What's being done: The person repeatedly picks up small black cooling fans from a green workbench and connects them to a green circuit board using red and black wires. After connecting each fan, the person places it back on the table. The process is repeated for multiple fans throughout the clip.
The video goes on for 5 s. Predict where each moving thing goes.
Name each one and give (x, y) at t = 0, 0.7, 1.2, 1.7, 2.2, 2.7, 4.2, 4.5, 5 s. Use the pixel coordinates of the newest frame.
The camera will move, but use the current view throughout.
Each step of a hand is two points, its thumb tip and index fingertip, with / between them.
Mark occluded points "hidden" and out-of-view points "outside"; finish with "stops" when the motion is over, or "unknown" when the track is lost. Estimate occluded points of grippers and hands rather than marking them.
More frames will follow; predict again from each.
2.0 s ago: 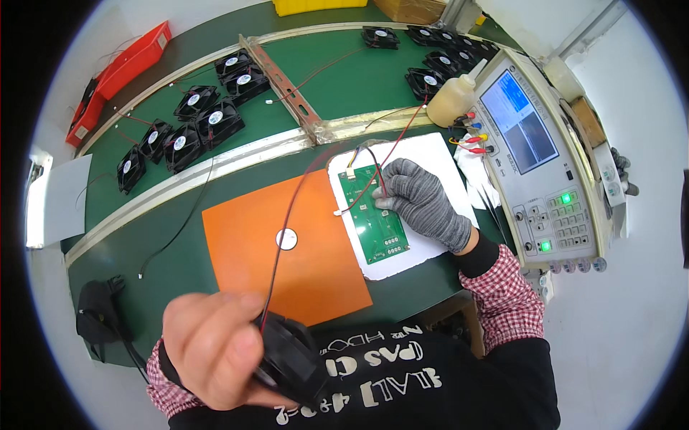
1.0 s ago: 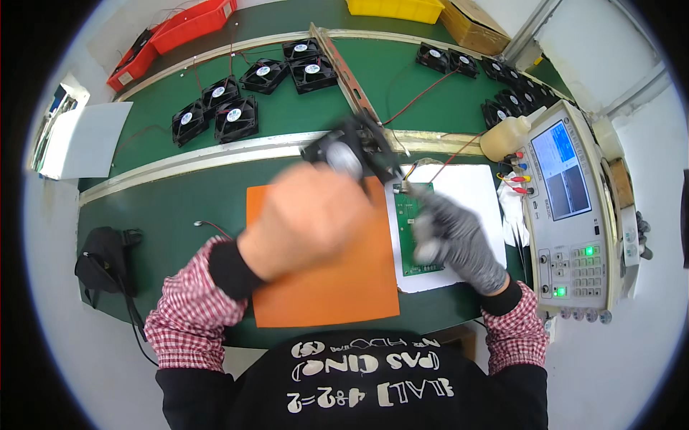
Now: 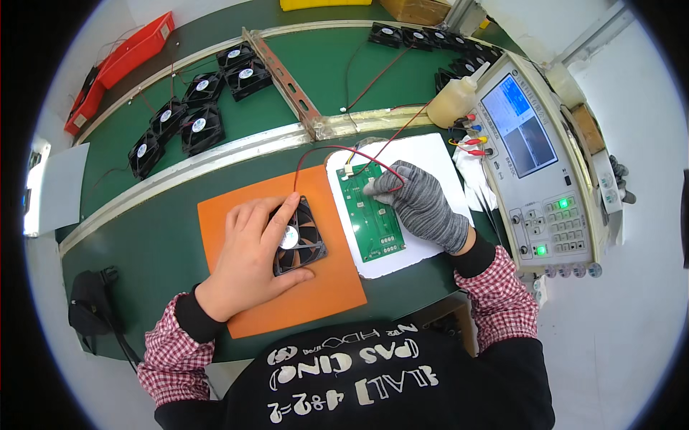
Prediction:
black cooling fan: (293, 236) (202, 363) (371, 85) (441, 53) stops
black cooling fan: (201, 129) (201, 129) (230, 106) (289, 178) (202, 192) (294, 241) (363, 140) (396, 49) (396, 49)
black cooling fan: (249, 78) (249, 78) (249, 78) (249, 78) (249, 78) (249, 78) (249, 78) (251, 77) (267, 142)
left hand: (300, 277)/(296, 201) (230, 379)/(262, 366) (254, 115)/(230, 80) (272, 206)/(274, 192) (208, 222)/(204, 203) (303, 283)/(294, 200) (345, 167)/(340, 81) (268, 96)/(260, 77) (236, 232)/(232, 228)
right hand: (379, 200)/(369, 191) (376, 202)/(371, 196) (387, 165)/(379, 154) (370, 161)/(342, 109) (385, 190)/(379, 181) (381, 197)/(376, 187) (382, 202)/(380, 194) (384, 190)/(386, 167) (378, 217)/(360, 197)

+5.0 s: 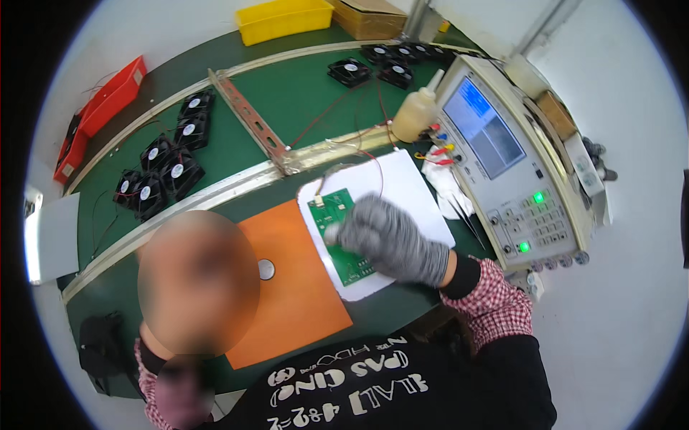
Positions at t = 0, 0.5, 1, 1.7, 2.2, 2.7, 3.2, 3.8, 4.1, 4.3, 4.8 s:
black cooling fan: (238, 186) (281, 274) (285, 273) (259, 377) (348, 116) (365, 57) stops
black cooling fan: (181, 174) (181, 174) (181, 174) (181, 174) (181, 174) (336, 319) (260, 261) (282, 295) (235, 351) (186, 395) (302, 135)
left hand: (222, 280)/(216, 279) (295, 310)/(281, 237) (298, 308)/(278, 238) (235, 410)/(258, 311) (284, 182)/(264, 122) (297, 310)/(296, 307) (263, 300)/(256, 294) (297, 327)/(275, 276) (257, 401)/(193, 318) (165, 405)/(217, 352) (281, 206)/(284, 164)
right hand: (352, 246)/(331, 230) (351, 228)/(358, 217) (348, 232)/(357, 217) (354, 233)/(357, 219) (356, 220)/(361, 209) (352, 265)/(334, 231) (354, 221)/(350, 214) (354, 229)/(348, 220) (349, 230)/(347, 225) (350, 230)/(347, 225) (354, 215)/(354, 206)

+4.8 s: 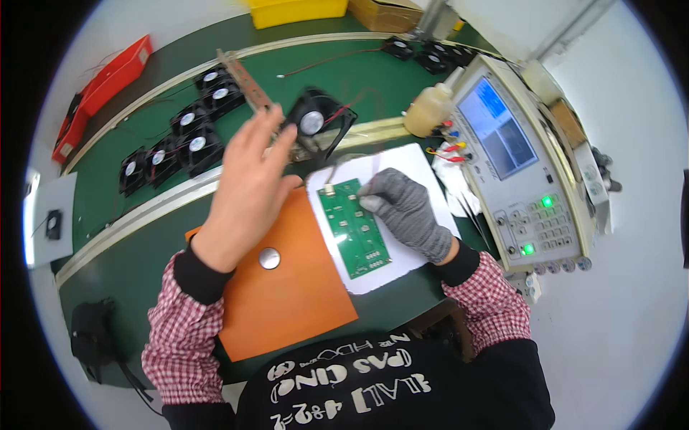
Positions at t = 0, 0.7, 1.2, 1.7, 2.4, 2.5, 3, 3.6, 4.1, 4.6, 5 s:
black cooling fan: (318, 120) (367, 53) stops
black cooling fan: (200, 148) (304, 202) (207, 213) (283, 268) (214, 372) (208, 354) (370, 45) stops
black cooling fan: (223, 97) (223, 97) (223, 97) (223, 97) (223, 97) (223, 97) (249, 166) (321, 299) (277, 263) (288, 326) (223, 375)
left hand: (293, 190)/(300, 148) (287, 248)/(292, 234) (210, 253)/(211, 245) (296, 300)/(280, 231) (178, 388)/(272, 329) (141, 305)/(278, 342) (257, 113)/(253, 82) (275, 321)/(271, 314) (246, 271)/(247, 257) (292, 367)/(270, 274) (178, 405)/(247, 323)
right hand: (365, 204)/(365, 196) (363, 215)/(360, 174) (377, 206)/(371, 197) (361, 217)/(354, 209) (359, 220)/(360, 212) (359, 219)/(361, 212) (363, 211)/(369, 196) (360, 250)/(340, 235) (360, 216)/(360, 204) (356, 223)/(361, 211) (355, 224)/(358, 212)

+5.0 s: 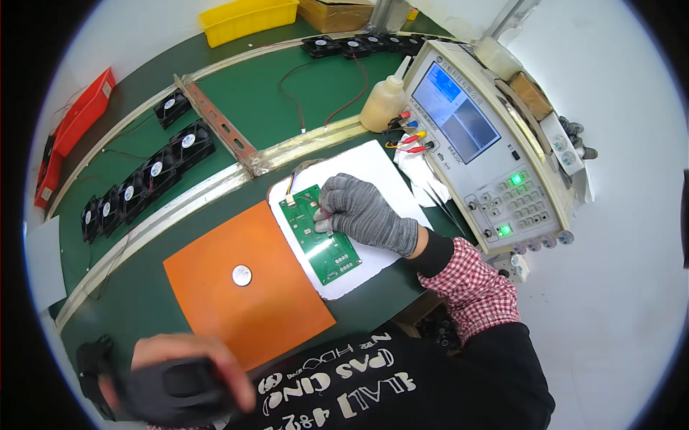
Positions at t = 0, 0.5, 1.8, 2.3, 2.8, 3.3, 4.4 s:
black cooling fan: (178, 392) (273, 109) (275, 58) stops
black cooling fan: (192, 144) (192, 144) (234, 278) (224, 373) (258, 236) (319, 68) (319, 68)
black cooling fan: (160, 171) (160, 171) (160, 171) (160, 171) (160, 171) (282, 300) (244, 293)
left hand: (165, 426)/(213, 346) (228, 156)/(193, 98) (253, 302)/(219, 243) (251, 397)/(186, 325) (263, 267)/(207, 171) (293, 295)/(313, 269) (269, 321)/(240, 251)
right hand: (318, 231)/(319, 218) (325, 210)/(328, 199) (320, 228)/(326, 219) (320, 231)/(319, 220) (321, 226)/(327, 218) (318, 245)/(302, 204) (325, 225)/(316, 221)

